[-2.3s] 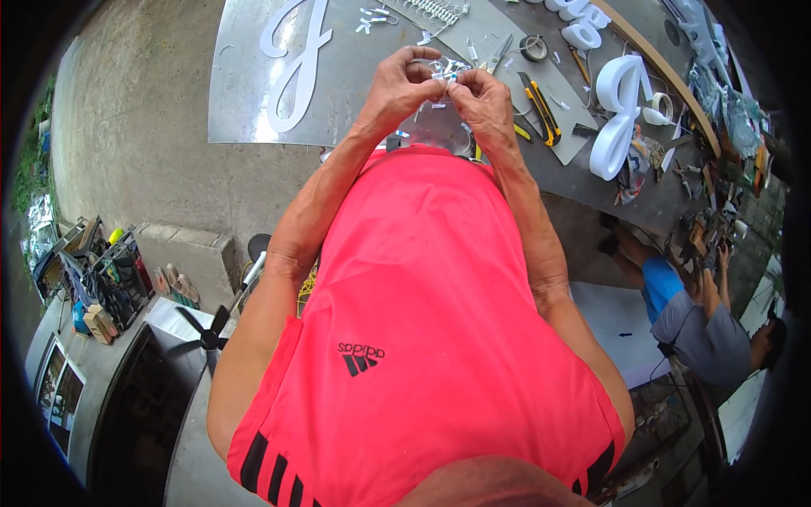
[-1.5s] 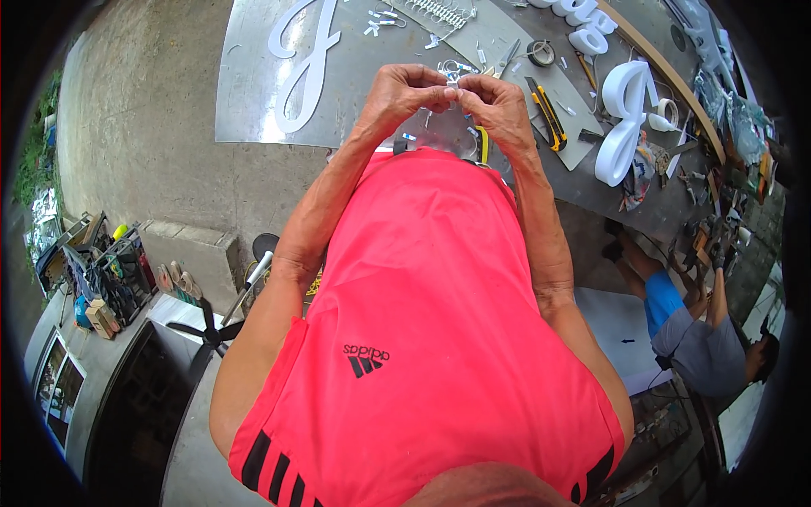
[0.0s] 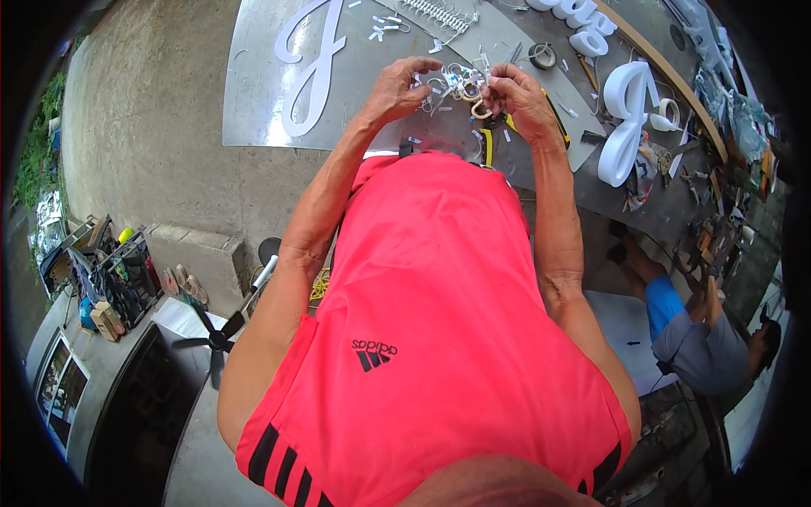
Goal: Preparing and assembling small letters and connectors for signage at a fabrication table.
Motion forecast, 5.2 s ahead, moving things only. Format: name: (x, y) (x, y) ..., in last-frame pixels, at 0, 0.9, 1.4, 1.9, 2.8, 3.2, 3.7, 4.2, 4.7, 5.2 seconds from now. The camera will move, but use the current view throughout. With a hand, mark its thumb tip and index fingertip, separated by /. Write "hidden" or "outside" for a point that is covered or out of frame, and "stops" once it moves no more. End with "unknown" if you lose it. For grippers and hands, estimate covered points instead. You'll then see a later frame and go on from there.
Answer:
string of white LED modules: (454, 84) (448, 87) (445, 81) (444, 77) (433, 83) (434, 83) (435, 76) (440, 88) (441, 82) (444, 82)
left hand: (427, 82)/(437, 62) (422, 74)/(435, 88) (441, 79)/(443, 69) (443, 78)/(445, 73) (432, 87)/(430, 84) (429, 91)/(427, 90) (432, 83)/(433, 81) (437, 88)/(437, 80) (432, 88)/(428, 77) (428, 92)/(428, 81)
right hand: (491, 79)/(486, 79) (507, 81)/(507, 74) (442, 89)/(446, 88) (448, 92)/(449, 83) (441, 87)/(439, 81) (437, 93)/(439, 89) (441, 85)/(440, 85) (447, 94)/(451, 87) (442, 92)/(437, 90) (543, 55)/(542, 44)

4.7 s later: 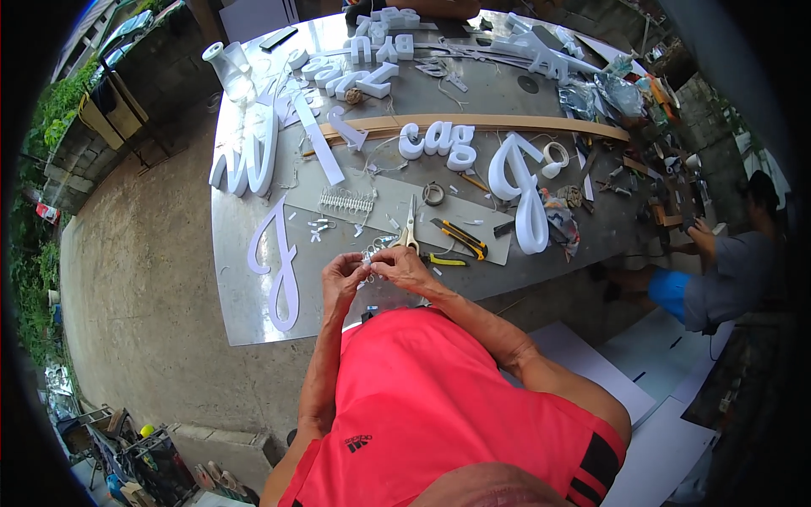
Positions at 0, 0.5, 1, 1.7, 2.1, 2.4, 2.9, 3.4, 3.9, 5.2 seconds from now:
string of white LED modules: (371, 257) (373, 256) (375, 257) (376, 255) (376, 254) (375, 256) (374, 256) (373, 258) (372, 253) (357, 272)
left hand: (366, 265)/(362, 257) (365, 269)/(363, 261) (368, 266)/(366, 258) (373, 269)/(370, 262) (375, 270)/(372, 263) (375, 272)/(373, 268) (374, 270)/(373, 269) (373, 269)/(369, 270) (365, 255)/(367, 252) (349, 249)/(351, 245)
right hand: (374, 265)/(371, 264) (425, 199)/(422, 189) (422, 232)/(418, 233) (379, 273)/(380, 274) (381, 271)/(381, 271) (380, 272)/(381, 272) (380, 270)/(380, 270) (378, 267)/(379, 267) (376, 250)/(377, 254) (363, 270)/(357, 256)

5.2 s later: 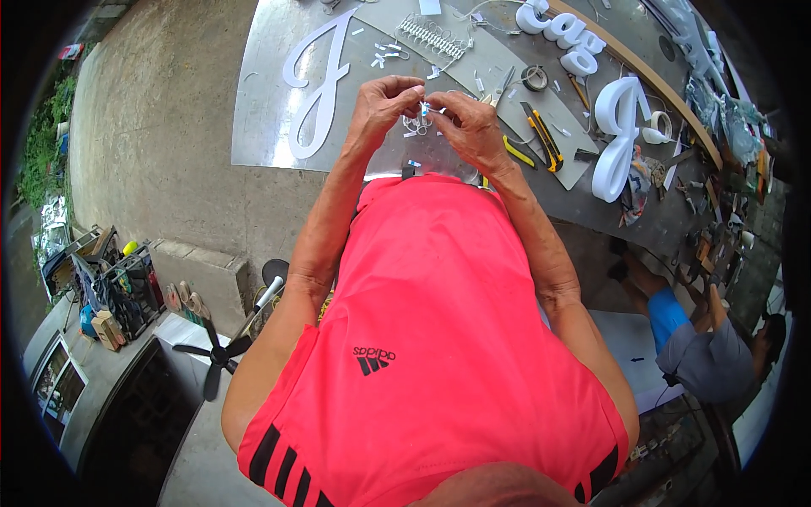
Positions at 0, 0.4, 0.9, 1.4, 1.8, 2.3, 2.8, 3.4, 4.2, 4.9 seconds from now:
string of white LED modules: (419, 118) (423, 121) (452, 110) (443, 108) (451, 106) (446, 118) (439, 123) (437, 128) (439, 123) (437, 132)
left hand: (421, 88)/(422, 85) (434, 100)/(437, 98) (442, 114)/(447, 101) (428, 115)/(438, 104) (442, 122)/(446, 118) (453, 101)/(455, 102) (448, 100)/(451, 103) (449, 96)/(452, 98) (450, 92)/(456, 95) (451, 100)/(457, 99)
right hand: (429, 118)/(429, 99) (442, 111)/(438, 107) (468, 105)/(457, 98) (465, 125)/(467, 121) (451, 125)/(456, 125) (465, 96)/(460, 98) (459, 96)/(455, 100) (462, 96)/(457, 96) (466, 96)/(464, 95) (463, 104)/(461, 105)

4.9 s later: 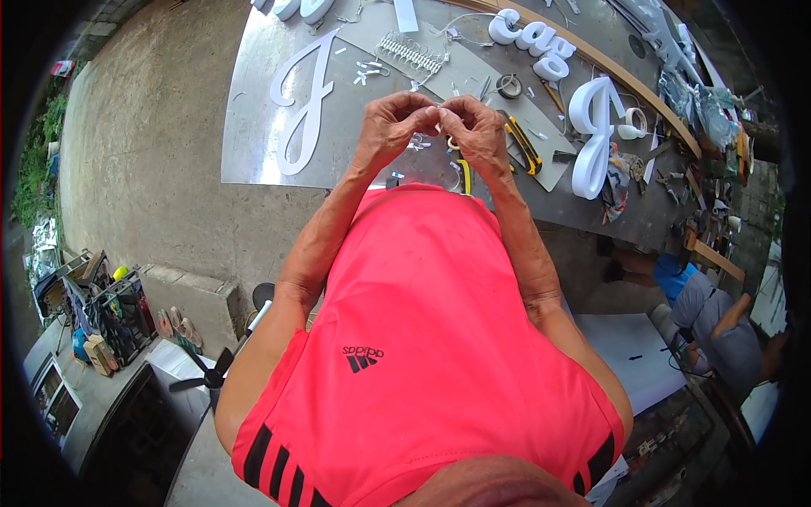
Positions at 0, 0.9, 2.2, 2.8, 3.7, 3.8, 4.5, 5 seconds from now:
string of white LED modules: (419, 139) (415, 135) (428, 124) (428, 123) (431, 123) (430, 126) (437, 120) (437, 115)
left hand: (431, 108)/(437, 107) (404, 86)/(415, 91) (430, 116)/(431, 119) (439, 113)/(437, 117) (403, 92)/(441, 122) (405, 94)/(444, 127) (436, 124)/(437, 122) (435, 127)/(432, 128)
right hand: (442, 112)/(441, 113) (443, 114)/(443, 114) (444, 118)/(442, 113) (489, 105)/(494, 106) (451, 110)/(430, 91) (447, 115)/(420, 101) (451, 122)/(447, 114) (447, 128)/(445, 120)

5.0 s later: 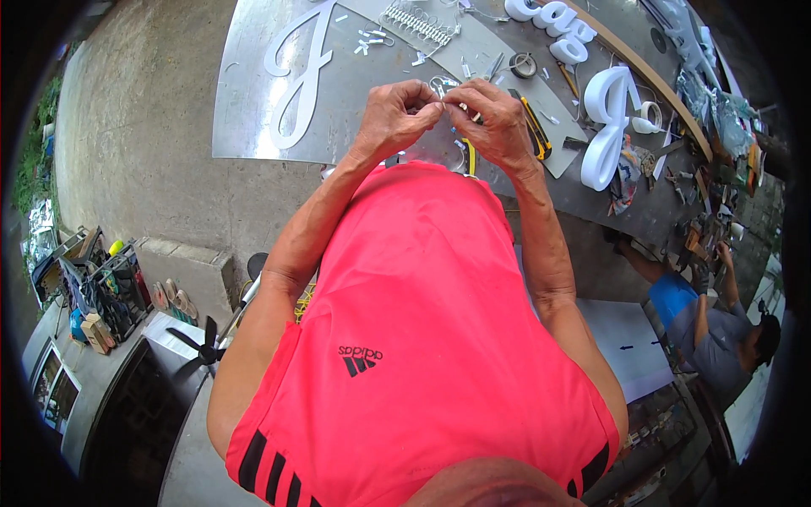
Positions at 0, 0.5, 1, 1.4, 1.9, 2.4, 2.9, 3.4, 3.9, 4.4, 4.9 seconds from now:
string of white LED modules: (441, 96) (438, 98) (439, 97) (418, 105) stops
white 3D letter g: (573, 42) (573, 42) (573, 42) (573, 42) (573, 42) (573, 42) (573, 42) (561, 71) (556, 71) (551, 59) (554, 54)
short white wire: hidden hidden hidden hidden (572, 128) (573, 125) (567, 108) (557, 127) (531, 117) stops
left hand: (438, 109)/(435, 111) (438, 101)/(436, 107) (440, 113)/(438, 116) (400, 90)/(402, 93) (361, 66)/(376, 66) (360, 81)/(366, 67) (371, 93)/(372, 86) (385, 90)/(382, 74) (378, 95)/(375, 83) (371, 103)/(369, 93) (371, 105)/(370, 96)
right hand: (451, 112)/(449, 104) (453, 106)/(457, 103) (456, 118)/(464, 117) (555, 119)/(554, 118) (482, 151)/(486, 152) (554, 128)/(555, 130) (571, 116)/(572, 122) (553, 151)/(551, 156) (560, 131)/(563, 139) (563, 73)/(576, 78) (558, 55)/(587, 60)

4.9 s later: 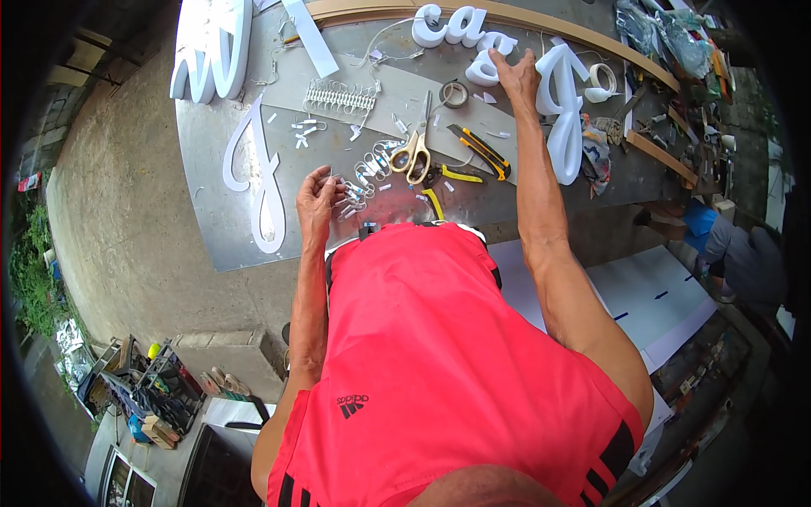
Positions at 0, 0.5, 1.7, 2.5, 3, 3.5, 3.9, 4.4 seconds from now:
white 3D letter g: (489, 58) (502, 49) (500, 43) stops
thin white wire lead: (585, 53) (585, 53) (585, 53) (592, 59) (605, 49) (409, 142) (392, 156) (395, 161)
left hand: (332, 178)/(329, 167) (333, 176)/(330, 166) (327, 174)/(328, 167) (335, 183)/(334, 180) (331, 159)/(326, 148) (401, 116)/(411, 104) (385, 158)/(394, 162) (394, 167)/(393, 162)
right hand: (493, 56)/(526, 47) (475, 69)/(521, 50) (542, 33)/(545, 32) (592, 55)/(595, 56) (626, 38)/(633, 37) (413, 168)/(423, 153) (414, 148)/(400, 126) (408, 165)/(412, 160)

